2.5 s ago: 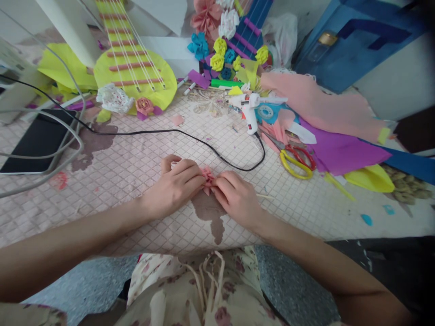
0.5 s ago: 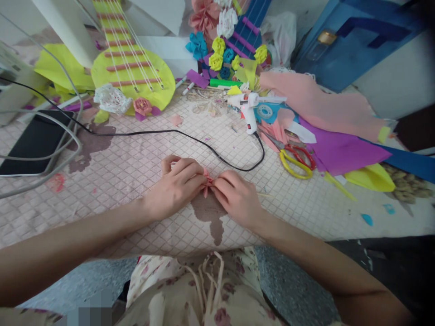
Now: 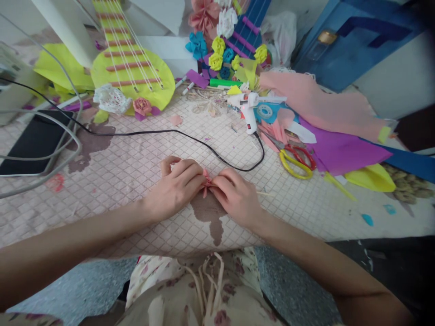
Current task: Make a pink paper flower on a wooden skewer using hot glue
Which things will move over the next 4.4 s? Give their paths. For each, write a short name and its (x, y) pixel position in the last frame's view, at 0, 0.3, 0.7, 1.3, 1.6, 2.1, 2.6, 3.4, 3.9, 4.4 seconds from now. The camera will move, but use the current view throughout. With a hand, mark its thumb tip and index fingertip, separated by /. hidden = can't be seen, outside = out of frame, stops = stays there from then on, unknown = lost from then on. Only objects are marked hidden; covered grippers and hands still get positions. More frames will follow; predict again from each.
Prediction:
wooden skewer: (239, 189) (239, 188) (240, 189) (239, 188) (240, 190) (237, 191) (265, 168) (270, 153) stops
right hand: (213, 186)/(212, 187) (213, 186)/(212, 190) (211, 187)/(212, 189) (212, 187)/(212, 191) (213, 188)/(212, 190) (233, 193)/(230, 193) (267, 173)/(264, 172) (218, 184)/(211, 189) (257, 140)/(254, 139) unknown

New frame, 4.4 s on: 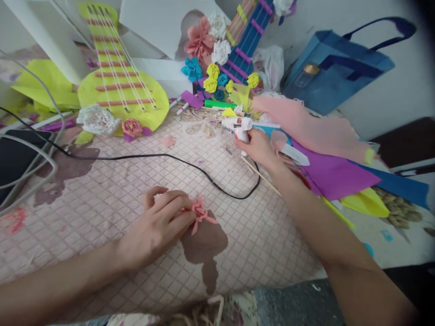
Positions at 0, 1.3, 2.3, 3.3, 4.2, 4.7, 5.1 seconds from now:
wooden skewer: (261, 176) (261, 176) (245, 231) (236, 196) (234, 225) (233, 229) (242, 228)
left hand: (190, 219)/(197, 220) (191, 213)/(192, 206) (185, 214)/(181, 213) (181, 219)/(179, 222) (179, 217)/(184, 217) (183, 219)/(186, 219) (188, 226)/(189, 227)

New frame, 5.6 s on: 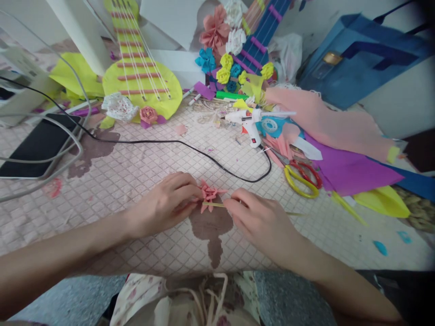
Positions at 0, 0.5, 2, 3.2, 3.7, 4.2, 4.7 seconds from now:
left hand: (194, 201)/(204, 201) (197, 205)/(203, 204) (201, 207)/(208, 204) (202, 207)/(206, 204) stops

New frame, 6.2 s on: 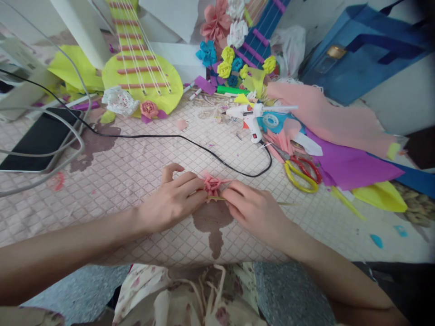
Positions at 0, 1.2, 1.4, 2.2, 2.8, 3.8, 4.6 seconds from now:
right hand: (232, 201)/(225, 202) (227, 202)/(222, 200) (221, 204)/(221, 199) (222, 199)/(223, 198) (222, 199)/(221, 197) (217, 199)/(217, 199) (219, 197)/(218, 198)

